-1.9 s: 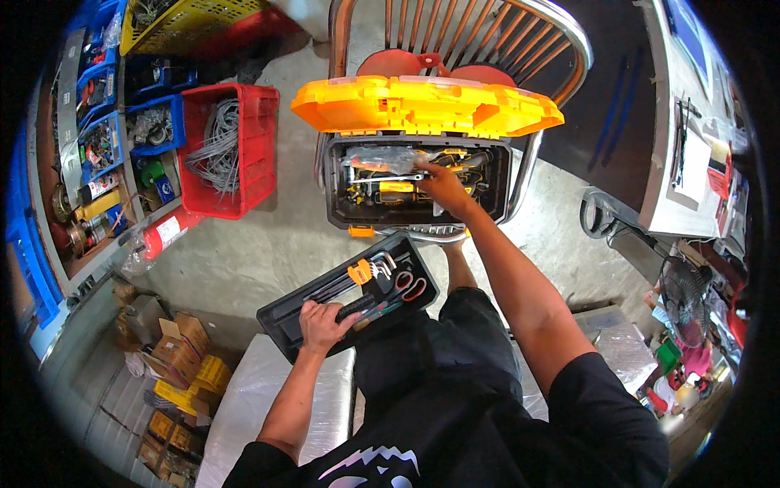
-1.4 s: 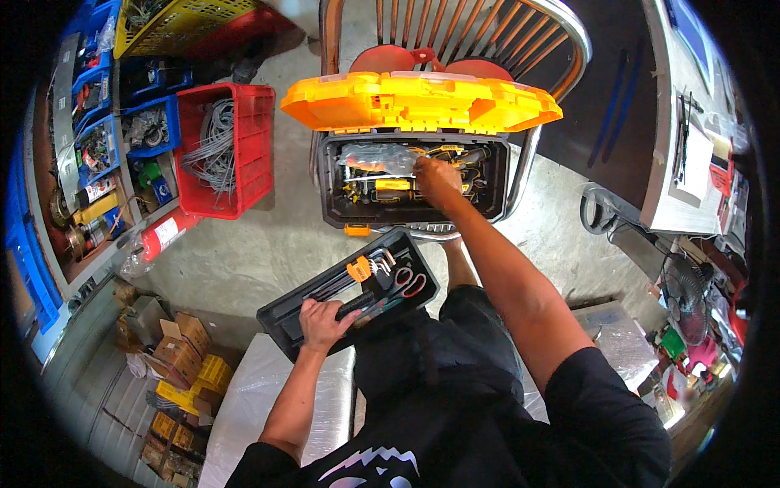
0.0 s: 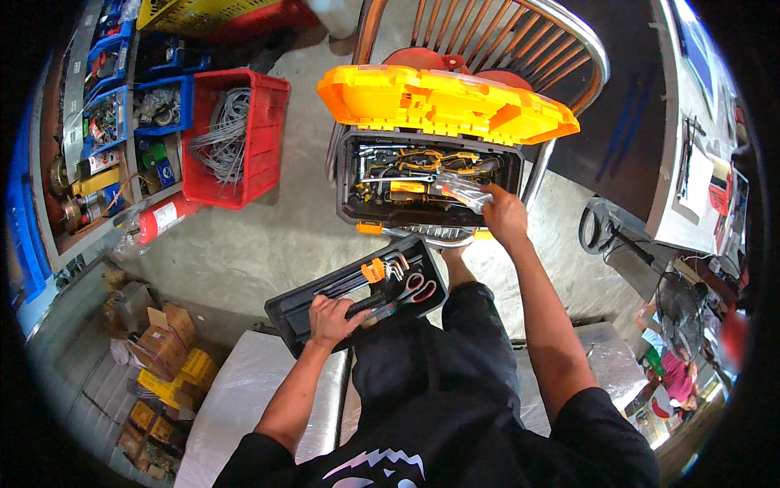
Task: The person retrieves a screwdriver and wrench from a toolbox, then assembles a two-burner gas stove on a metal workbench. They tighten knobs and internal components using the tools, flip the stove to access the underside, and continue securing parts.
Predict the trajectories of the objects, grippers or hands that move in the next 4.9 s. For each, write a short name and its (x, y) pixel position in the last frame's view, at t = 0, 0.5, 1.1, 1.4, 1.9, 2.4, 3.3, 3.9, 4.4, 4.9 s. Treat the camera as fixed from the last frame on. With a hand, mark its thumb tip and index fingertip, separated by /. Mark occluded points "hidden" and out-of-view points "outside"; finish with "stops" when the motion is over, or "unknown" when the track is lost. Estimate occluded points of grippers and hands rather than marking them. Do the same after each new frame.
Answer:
black tool tray: (356, 294) (361, 303) (365, 303) (367, 297) (371, 295) (364, 310) (442, 185) (431, 180) stops
black and yellow screwdriver: hidden hidden hidden (376, 153) (412, 173) (401, 213) (583, 291) (543, 293) (532, 296) (525, 353)
silver adjustable wrench: hidden hidden hidden hidden hidden (369, 151) (626, 270) (584, 261) (574, 266) (576, 328)
left hand: (369, 312)/(350, 307) (372, 322)/(354, 320) (375, 322)/(359, 319) (376, 316)/(360, 312) (380, 314)/(363, 310) (377, 329)/(359, 325) (454, 206)/(439, 192) (434, 191)/(423, 181) (437, 195)/(425, 183) (446, 193)/(437, 176)
right hand: (487, 203)/(485, 193) (376, 164)/(378, 163) (383, 185)/(382, 165) (372, 163)/(380, 142) (418, 117)/(417, 121) (381, 178)/(382, 171) (634, 274)/(631, 266) (590, 267)/(586, 261) (578, 271)/(574, 267) (581, 334)/(578, 329)

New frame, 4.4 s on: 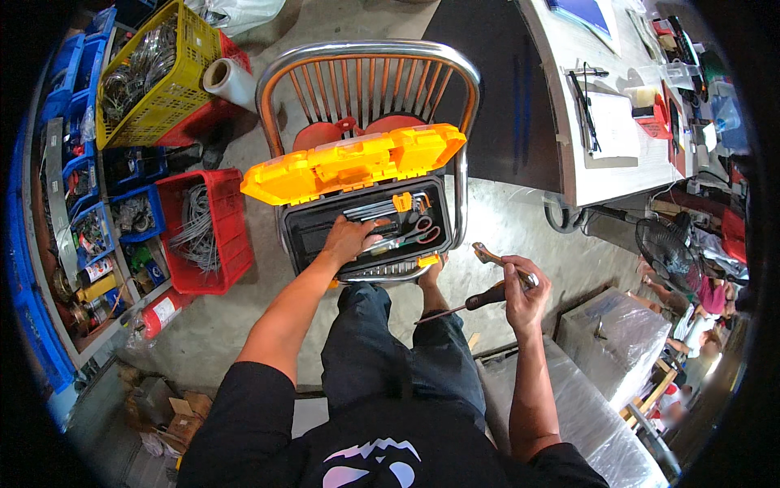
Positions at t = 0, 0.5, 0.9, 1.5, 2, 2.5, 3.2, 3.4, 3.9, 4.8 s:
toolbox with yellow lid: (360, 199) (360, 199) (366, 197) (367, 256) (378, 228) (378, 228) (378, 228) (378, 228) (378, 228) hidden
black and yellow screwdriver: (470, 303) (477, 358) (470, 385) (365, 417) (171, 395) (130, 226) outside outside outside hidden
silver adjustable wrench: (503, 262) (524, 323) (520, 359) (393, 391) (139, 332) (106, 247) outside outside outside hidden
small clear plastic bag: hidden hidden hidden hidden hidden (145, 280) (257, 62) (303, 7) hidden hidden
left hand: (378, 239)/(365, 231) (383, 235)/(373, 222) (340, 163)/(316, 142) (338, 408)/(328, 381) (154, 341)/(172, 331) (111, 249)/(127, 217) outside outside outside unknown
right hand: (508, 266)/(505, 263) (528, 322)/(524, 319) (526, 349)/(521, 346) (380, 392)/(381, 379) (144, 364)/(145, 339) (195, 192)/(187, 206) (340, 66)/(312, 46) (370, 43)/(369, 12) outside unknown

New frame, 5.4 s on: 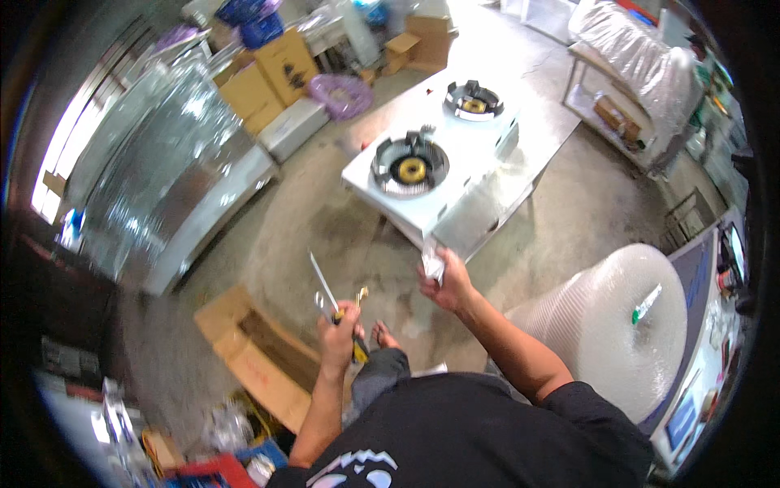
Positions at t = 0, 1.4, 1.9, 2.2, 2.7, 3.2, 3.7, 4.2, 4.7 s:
black and yellow screwdriver: (339, 312) (445, 127) (454, 119) (442, 120) stops
silver adjustable wrench: (334, 321) (440, 129) (449, 118) (437, 115) stops
brass elbow gas fitting: (361, 295) (445, 140) (449, 140) (452, 145) (421, 130) (395, 128) (383, 136) (389, 147) (388, 149)
small brass nut: hidden (472, 173) (455, 179) (448, 161) (436, 144) (414, 145) (397, 149) (399, 159) hidden
small clear plastic bag: (431, 262) (451, 132) stops
left hand: (354, 307)/(356, 309) (439, 136)/(436, 134) (455, 127)/(459, 119) (451, 147)/(454, 144) (425, 135)/(424, 135) (398, 132)/(402, 133) (384, 134)/(388, 137) (387, 140)/(390, 142) (390, 138)/(393, 139)
right hand: (436, 253)/(426, 261) (469, 172)/(472, 169) (460, 177)/(464, 177) (452, 163)/(455, 161) (440, 146)/(443, 141) (415, 145)/(419, 142) (398, 152)/(403, 146) (402, 163)/(404, 156) (389, 160)/(391, 155)

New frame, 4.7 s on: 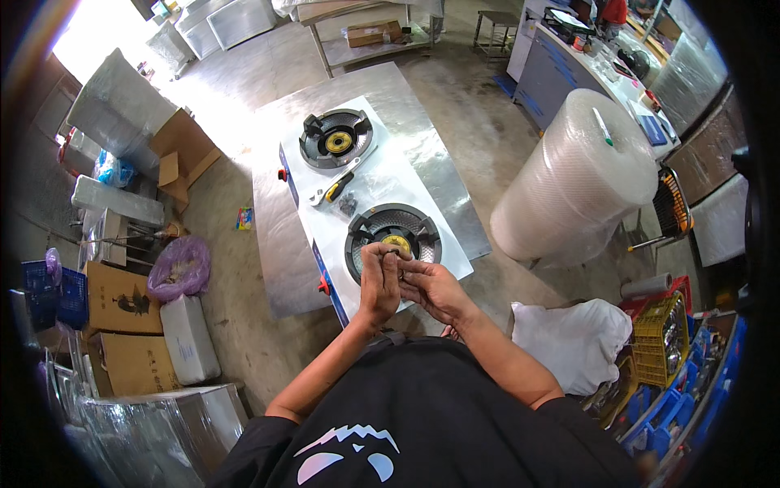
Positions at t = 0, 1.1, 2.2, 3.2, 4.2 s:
brass elbow gas fitting: (397, 265) (403, 274) (409, 286) stops
left hand: (390, 255)/(391, 252) (390, 278)/(389, 262) (409, 297)/(408, 274) (412, 291)/(410, 269) (401, 285)/(401, 268)
right hand: (407, 270)/(392, 265) (417, 267)/(408, 262) (421, 280)/(411, 278) stops

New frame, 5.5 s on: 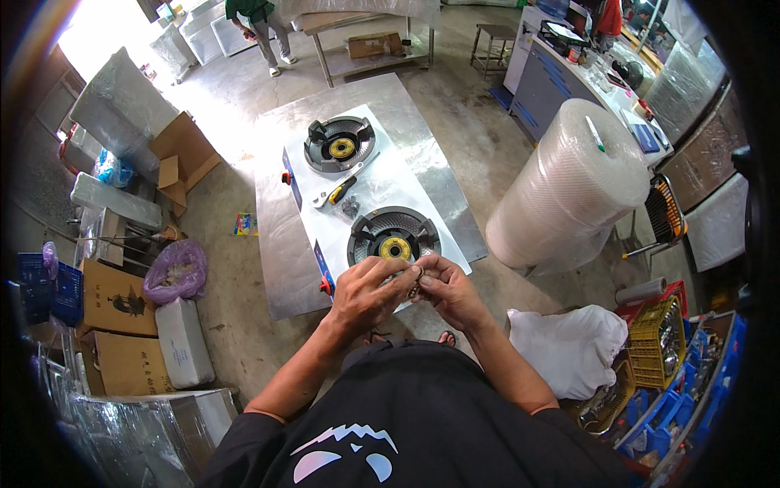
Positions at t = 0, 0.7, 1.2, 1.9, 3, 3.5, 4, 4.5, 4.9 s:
brass elbow gas fitting: (416, 278) (415, 271) (412, 266) (367, 262) (373, 338) (371, 333) stops
small brass nut: (417, 271) (417, 268) (412, 263) (368, 258) (375, 332) (371, 331) stops
left hand: (406, 286)/(419, 272) (409, 282)/(413, 274) (401, 279)/(406, 269) (363, 269)/(361, 259) (340, 312)/(350, 301) (334, 316)/(352, 300) stops
right hand: (424, 277)/(416, 266) (422, 276)/(414, 262) (416, 272)/(409, 256) (379, 263)/(370, 252) (379, 337)/(375, 330) (372, 337)/(373, 332) stops

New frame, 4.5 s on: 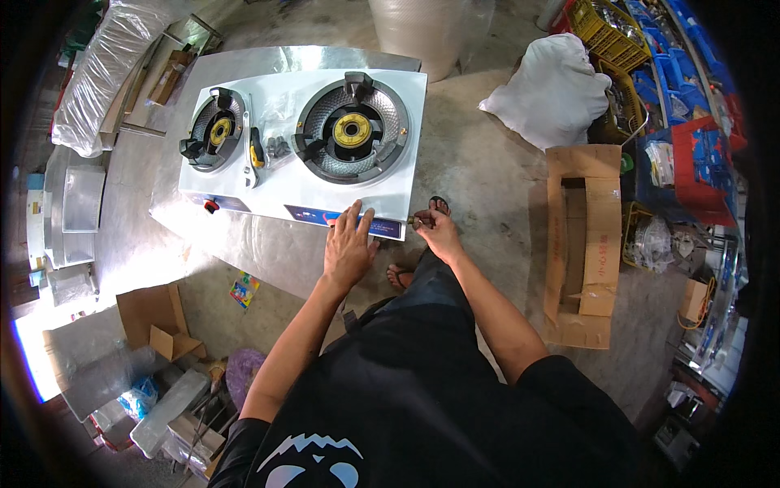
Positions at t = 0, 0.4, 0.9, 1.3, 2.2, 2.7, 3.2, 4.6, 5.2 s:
right hand: (415, 224)/(414, 219) (416, 219)/(418, 222) (413, 212)/(419, 221) (416, 206)/(410, 219) (413, 208)/(416, 224) (413, 211)/(413, 223) (412, 213)/(413, 219) (418, 231)/(417, 221) (414, 219)/(414, 218)

